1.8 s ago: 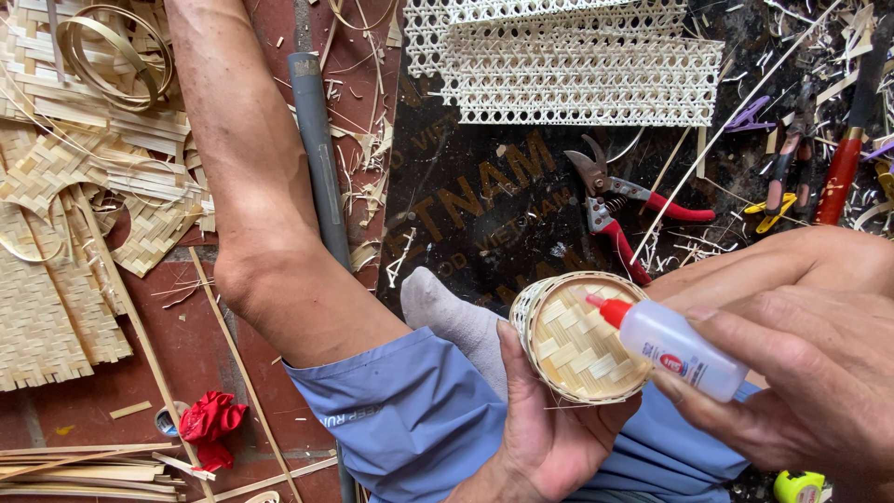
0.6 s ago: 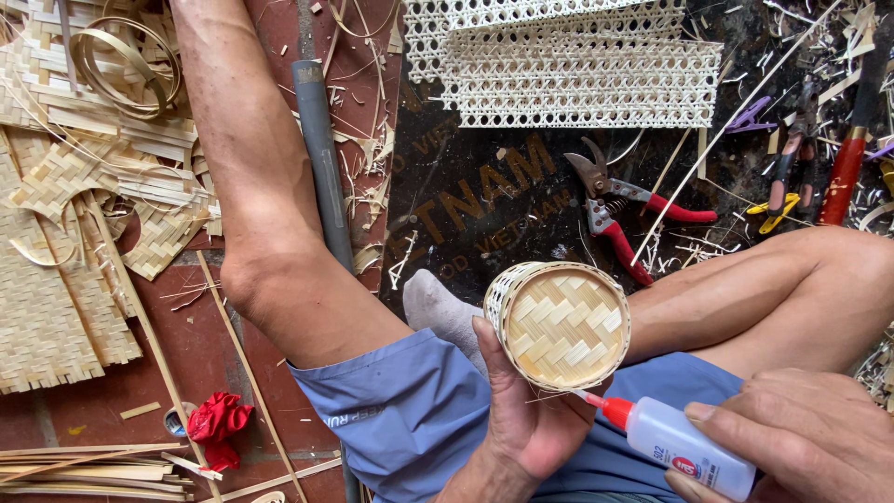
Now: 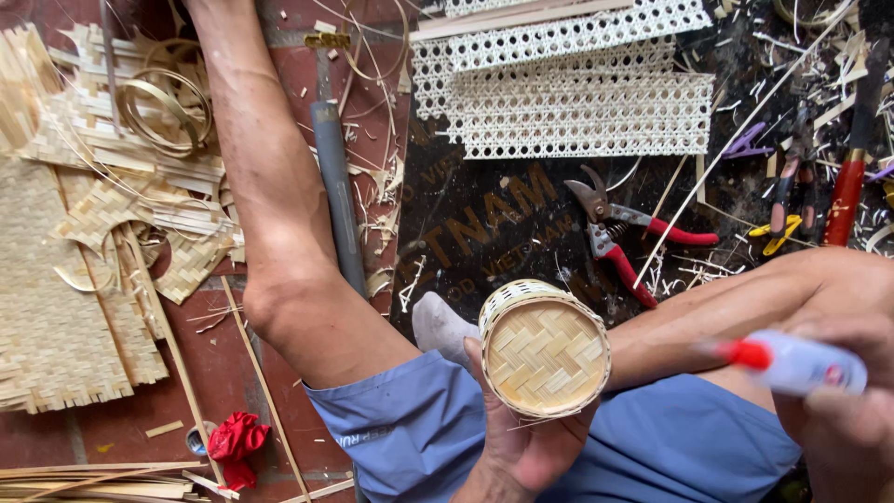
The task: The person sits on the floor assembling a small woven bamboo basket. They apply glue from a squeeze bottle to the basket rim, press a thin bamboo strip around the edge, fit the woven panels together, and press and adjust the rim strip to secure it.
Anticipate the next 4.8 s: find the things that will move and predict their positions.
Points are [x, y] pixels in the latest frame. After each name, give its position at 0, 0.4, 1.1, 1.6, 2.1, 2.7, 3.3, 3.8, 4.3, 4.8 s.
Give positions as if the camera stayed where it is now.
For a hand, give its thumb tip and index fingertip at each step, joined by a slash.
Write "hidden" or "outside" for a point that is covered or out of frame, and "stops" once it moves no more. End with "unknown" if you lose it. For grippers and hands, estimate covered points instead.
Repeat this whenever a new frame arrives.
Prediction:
small woven bamboo basket: [543, 349] [537, 335] [515, 278] [533, 277] [539, 287] [532, 275] [547, 315] [584, 329] [573, 336] [573, 330]
glue squeeze bottle with red cap: [796, 363] [809, 305] [785, 51] [772, 49] stops
thin curved bamboo rim strip: hidden hidden hidden hidden [532, 249] [535, 269] [524, 285] [539, 291] [542, 295] [538, 173]
left hand: [465, 347]/[556, 326] [485, 341]/[549, 314] [523, 330]/[462, 257] [501, 295]/[485, 264] [507, 260]/[504, 243] [504, 228]/[507, 219] [508, 299]/[513, 278] [538, 307]/[543, 286] [528, 309]/[529, 294] [531, 326]/[517, 292]
right hand: [790, 390]/[793, 349] [812, 346]/[795, 282] [753, 69]/[789, 45] [765, 82]/[826, 30] [546, 258]/[551, 245] [540, 232]/[559, 225] [557, 290]/[557, 279] [566, 298]/[578, 288] [577, 304]/[591, 300] [596, 264]/[597, 232]

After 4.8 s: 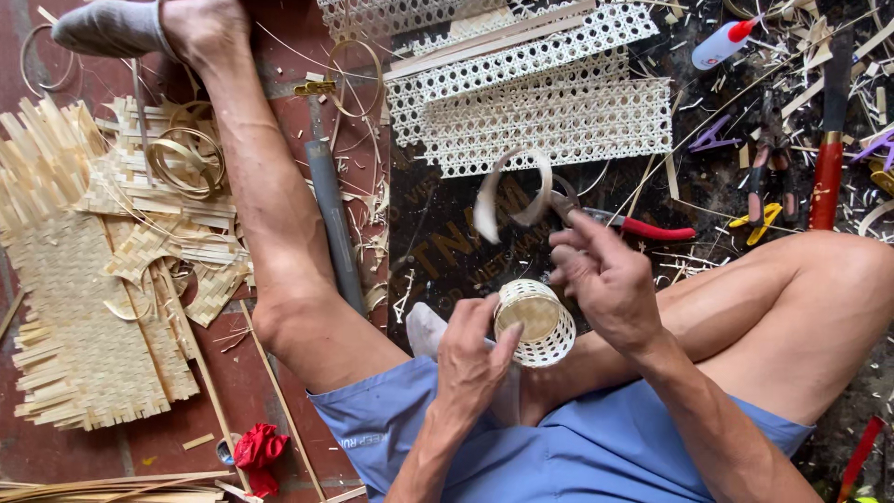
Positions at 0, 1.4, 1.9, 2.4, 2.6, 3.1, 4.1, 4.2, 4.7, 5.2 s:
thin curved bamboo rim strip: [511, 182] [492, 202] [501, 206] [502, 303] [495, 338] [510, 307] [482, 268] [483, 265] [482, 261] [508, 324]
red-handled pruning shears: [601, 224] [601, 224] [601, 224] [601, 224] [601, 224] [590, 227] [558, 383] [557, 381] [562, 379] [555, 254]
left hand: [509, 324]/[494, 293] [515, 352]/[505, 339] [473, 193]/[457, 187] [459, 293]/[453, 289] [489, 364]/[493, 344] [472, 344]/[489, 326] [476, 350]/[479, 341] [478, 350]/[479, 342] [476, 349]/[479, 343] [461, 360]/[483, 338]
right hand: [558, 261]/[559, 231] [574, 343]/[579, 333] [564, 262]/[571, 233] [530, 321]/[533, 268] [515, 331]/[515, 298] [609, 276]/[626, 207] [580, 425]/[555, 347] [583, 426]/[554, 348] [585, 400]/[561, 356] [575, 290]/[573, 240]

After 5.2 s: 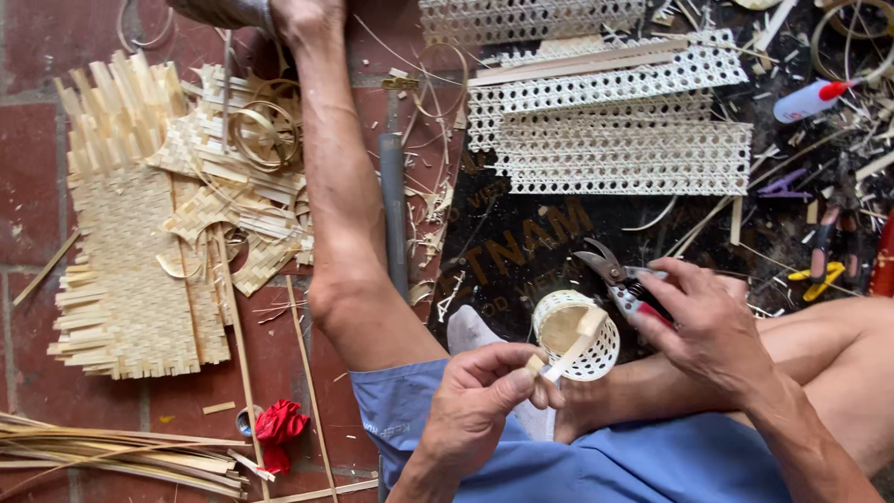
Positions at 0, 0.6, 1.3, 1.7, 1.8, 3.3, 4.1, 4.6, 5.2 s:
thin curved bamboo rim strip: [571, 349] outside outside [611, 498] outside [590, 308] [712, 306] [580, 295] [710, 319]
left hand: [524, 377]/[546, 359] outside outside outside outside [571, 400]/[577, 377] [537, 349]/[531, 313] [551, 339]/[563, 315] [547, 326]/[554, 321]
right hand: [636, 325]/[642, 276] [693, 487]/outside outside outside outside [606, 383]/[605, 368] [675, 366]/[675, 352] [596, 327]/[603, 323] [730, 391]/[729, 376]

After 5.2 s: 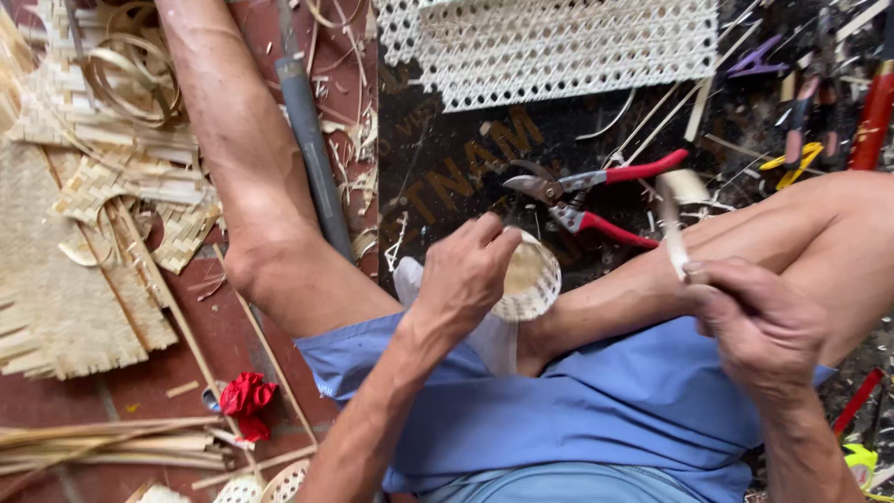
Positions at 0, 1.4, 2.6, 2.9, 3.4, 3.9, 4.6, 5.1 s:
small woven bamboo basket: [528, 277] [518, 268] [514, 261] [517, 259] [515, 248] [509, 325] [509, 332] [516, 333]
thin curved bamboo rim strip: [676, 217] [518, 246] [516, 243] [518, 241] [516, 231] [506, 291] [505, 293] [510, 286]
left hand: [502, 251]/[508, 244] [512, 333]/[517, 300] [492, 330]/[501, 298] [492, 329]/[502, 301] [486, 313]/[499, 284] [483, 383]/[493, 349] [487, 389]/[500, 358] [484, 374]/[499, 350]
right hand: [697, 291]/[696, 275] [576, 327]/[551, 303] [548, 327]/[529, 295] [560, 324]/[538, 299] [563, 303]/[531, 277] [563, 378]/[537, 348] [550, 382]/[529, 356] [541, 383]/[538, 370]

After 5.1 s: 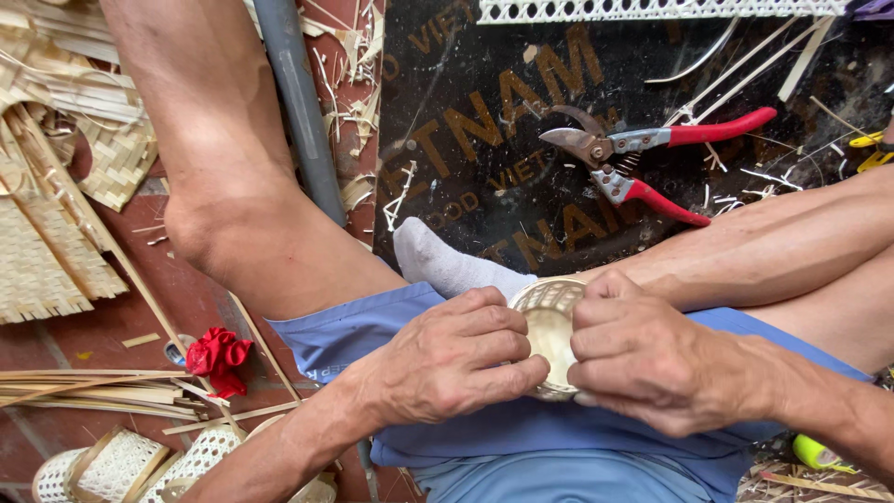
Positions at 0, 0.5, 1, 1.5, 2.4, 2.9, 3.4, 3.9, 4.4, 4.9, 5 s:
small woven bamboo basket: [553, 337] [565, 343] [570, 403] [562, 408] [496, 203] [498, 203] [506, 207] [504, 203] [520, 213] stops
thin curved bamboo rim strip: [552, 281] [567, 287] [562, 374] [566, 406] [493, 167] [496, 159] [510, 171] [508, 174] [525, 184] [528, 185] [520, 180]
left hand: [515, 386]/[538, 362] [533, 400]/[558, 373] [525, 411]/[517, 369] [532, 438]/[523, 418] [444, 206]/[443, 181] [448, 201]/[450, 180] [466, 241]/[460, 199] [471, 245]/[460, 205] [491, 277]/[499, 253] [496, 278]/[505, 262] [495, 280]/[504, 264]
right hand: [581, 399]/[579, 386] [629, 408]/[596, 366] [603, 392]/[585, 367] [599, 421]/[593, 408] [554, 193]/[542, 183] [557, 187]/[546, 182] [506, 283]/[505, 256] [499, 271]/[493, 254] [541, 289]/[527, 263] [551, 302]/[546, 276] [568, 287]/[555, 260]

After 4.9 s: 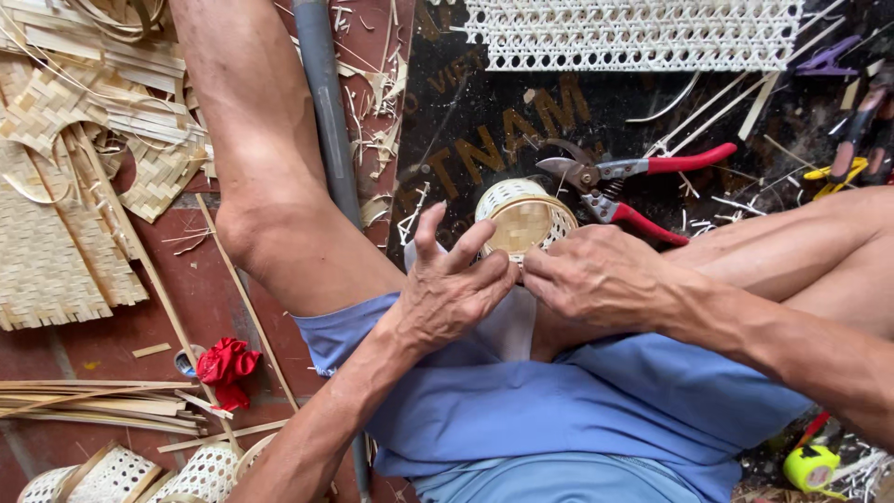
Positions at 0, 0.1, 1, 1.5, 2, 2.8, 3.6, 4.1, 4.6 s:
small woven bamboo basket: [525, 228] [521, 226] [519, 240] [523, 244] [529, 254] [527, 262] [532, 267] [539, 271] [532, 261]
thin curved bamboo rim strip: [531, 201] [525, 195] [519, 210] [517, 206] [519, 223] [526, 240] [536, 241] [543, 245] [536, 234]
left hand: [503, 282]/[511, 267] [502, 283]/[511, 269] [500, 270]/[473, 217] [506, 224]/[491, 206] [509, 239]/[497, 247] [511, 239]/[499, 240] [508, 245]/[500, 252] [510, 250]/[508, 252] [501, 294]/[489, 267]
right hand: [551, 306]/[547, 282] [567, 288]/[556, 264] [560, 245]/[566, 216] [538, 214]/[548, 203] [540, 224]/[550, 228] [548, 241]/[559, 241] [540, 254]/[549, 233] [545, 264]/[546, 248] [569, 293]/[576, 270]

